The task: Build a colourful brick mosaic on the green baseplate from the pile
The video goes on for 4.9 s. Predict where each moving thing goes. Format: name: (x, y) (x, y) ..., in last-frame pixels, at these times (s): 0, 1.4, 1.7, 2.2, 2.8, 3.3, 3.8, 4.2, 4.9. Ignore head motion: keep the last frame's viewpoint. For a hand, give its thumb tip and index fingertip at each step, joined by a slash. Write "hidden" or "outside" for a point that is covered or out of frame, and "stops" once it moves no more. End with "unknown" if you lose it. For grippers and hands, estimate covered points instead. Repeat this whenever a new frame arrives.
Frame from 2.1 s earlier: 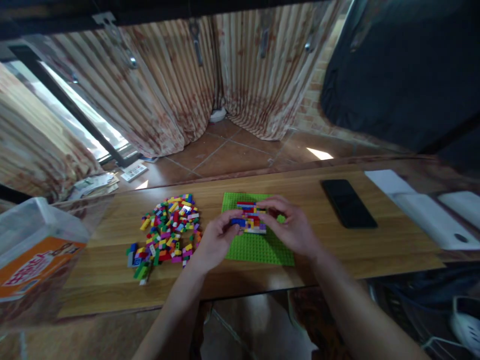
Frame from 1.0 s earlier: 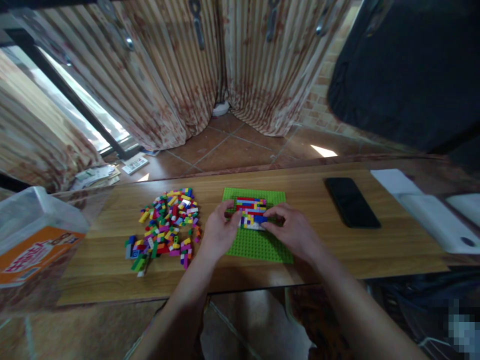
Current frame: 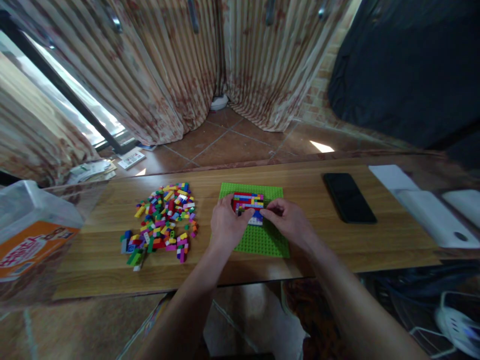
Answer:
dark green brick: (132, 257) (132, 257) (132, 257) (132, 257) hidden hidden (245, 210) (248, 212) (248, 214)
small lime green brick: hidden hidden hidden hidden hidden hidden (249, 216) (253, 216) (262, 211)
left hand: (249, 209)/(235, 196) (238, 208)/(237, 204) (243, 211)/(240, 208) (253, 215)/(241, 210) (132, 247)/(124, 247) (149, 251)/(148, 241) (247, 212)/(246, 200) (250, 211)/(248, 208) (247, 206)/(246, 208)
right hand: (262, 210)/(266, 213) (265, 203)/(261, 206) (261, 208)/(262, 206) (263, 209)/(266, 208) (270, 199)/(272, 203) (272, 200)/(270, 200) (246, 221)/(244, 211) (253, 221)/(246, 214) (263, 213)/(257, 210)

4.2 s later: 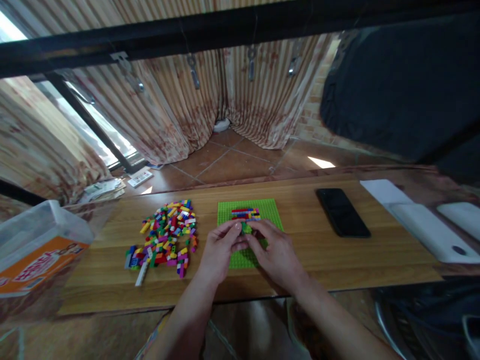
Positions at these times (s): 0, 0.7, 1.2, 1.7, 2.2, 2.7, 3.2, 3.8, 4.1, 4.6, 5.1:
dark green brick: (245, 227) (244, 229) (226, 223) (229, 224) (231, 226) (233, 228) (234, 224) (242, 240) (214, 264) hidden hidden
small lime green brick: (248, 230) (256, 225) (263, 225) (255, 234) stops
small magenta brick: hidden hidden hidden hidden hidden hidden hidden hidden hidden (182, 273) (187, 265)
left hand: (244, 225)/(244, 223) (241, 221)/(242, 223) (224, 213)/(225, 219) (228, 214)/(230, 222) (230, 215)/(231, 222) (232, 218)/(233, 226) (235, 220)/(238, 224) (238, 231)/(240, 226) (179, 223)/(181, 223) (156, 225)/(159, 226) (162, 226)/(163, 227)
right hand: (248, 235)/(242, 229) (256, 227)/(253, 224) (266, 234)/(259, 229) (257, 237)/(255, 236) (256, 235)/(255, 235) (256, 235)/(254, 235) (254, 231)/(249, 222) (240, 245)/(237, 236) (211, 268)/(209, 266) (183, 276)/(182, 269) (186, 267)/(186, 264)

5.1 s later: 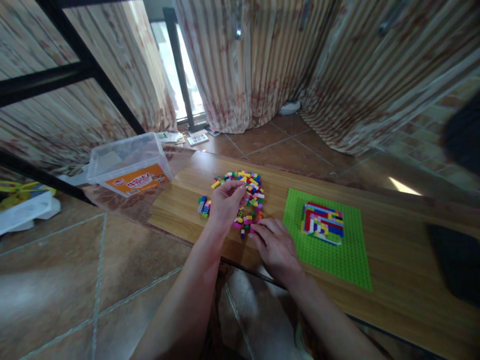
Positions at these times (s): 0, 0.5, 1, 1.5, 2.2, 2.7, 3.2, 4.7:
small magenta brick: hidden (285, 209) (300, 212) (301, 210) (301, 211) (300, 213) (302, 221) (325, 217)
small magenta brick: (251, 231) (290, 211) (307, 213) (350, 215) (348, 234) (346, 235) (345, 236) (347, 226)
left hand: (250, 187)/(248, 188) (294, 216)/(291, 212) (305, 217)/(312, 217) (304, 216)/(309, 217) (303, 213)/(307, 215) (302, 215)/(306, 216) (299, 225)/(308, 223) (320, 222)/(325, 215)
right hand: (252, 233)/(249, 229) (293, 210)/(284, 213) (313, 218)/(303, 211) (353, 216)/(344, 214) (349, 237)/(342, 237) (344, 235)/(343, 235) (342, 236)/(343, 236) (351, 229)/(341, 227)

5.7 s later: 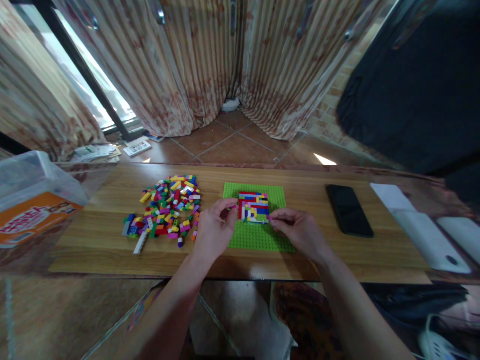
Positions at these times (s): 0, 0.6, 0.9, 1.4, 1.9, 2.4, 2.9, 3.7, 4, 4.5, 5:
small magenta brick: (269, 218) (268, 218) (269, 218) (269, 218) (268, 210) (266, 210) (265, 210) (254, 215) (254, 215) (270, 205) (266, 218)
left hand: (236, 210)/(240, 204) (235, 210)/(240, 205) (236, 211)/(241, 206) (240, 214)/(245, 210) (243, 210)/(245, 209) (253, 218)/(253, 209) (237, 210)/(239, 205) (236, 218)/(241, 214) (236, 219)/(241, 215) (237, 221)/(238, 210) (233, 223)/(238, 214)
right hand: (270, 222)/(268, 221) (267, 223)/(268, 221) (267, 219)/(268, 220) (265, 218)/(269, 220) (268, 211)/(267, 212) (251, 217)/(239, 215) (263, 209)/(260, 210) (253, 217)/(251, 219) (253, 217)/(252, 222) (270, 204)/(267, 206) (265, 204)/(263, 205)

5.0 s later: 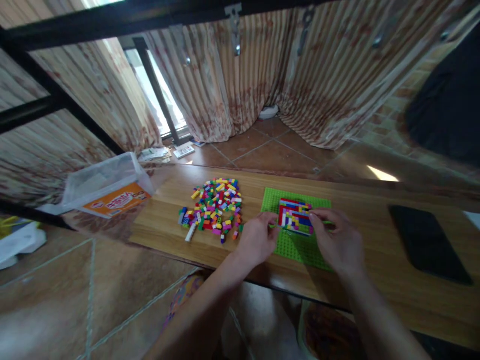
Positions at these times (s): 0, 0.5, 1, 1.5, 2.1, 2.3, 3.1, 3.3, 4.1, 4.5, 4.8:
white brick: hidden hidden hidden hidden (272, 225) (307, 209) (289, 222) (286, 223) (298, 221) (294, 224) (293, 218)
left hand: (274, 228)/(279, 220) (209, 214)/(213, 210) (193, 224)/(200, 214) (203, 216)/(203, 208) (273, 230)/(274, 226) (274, 223)/(274, 224) (280, 228)/(280, 229) (280, 228)/(279, 229) (280, 229)/(281, 229) (280, 229)/(282, 228) (277, 228)/(282, 221)
right hand: (312, 215)/(308, 216) (309, 212)/(306, 213) (306, 212)/(303, 212) (305, 210)/(301, 211) (279, 229)/(269, 224) (309, 216)/(301, 213) (291, 225)/(286, 226) (289, 225)/(285, 227) (303, 223)/(296, 222) (300, 225)/(293, 222) (301, 227)/(292, 215)

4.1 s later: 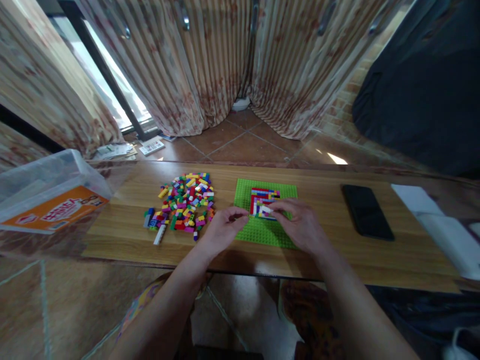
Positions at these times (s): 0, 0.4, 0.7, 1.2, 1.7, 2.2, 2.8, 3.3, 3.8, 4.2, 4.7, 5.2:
white brick: (266, 209) (263, 212) (262, 207) (262, 211) (257, 209) (256, 209) (256, 209) (261, 212) (260, 212) (259, 212) (259, 213) (262, 210)
right hand: (271, 211)/(265, 210) (269, 213)/(262, 211) (270, 214)/(261, 204) (269, 216)/(262, 206) (267, 216)/(264, 218) (267, 215)/(264, 219) (264, 220)/(262, 223) (271, 213)/(267, 209) (266, 213)/(263, 214) (266, 213)/(263, 214) (264, 213)/(258, 216) (276, 206)/(272, 202)

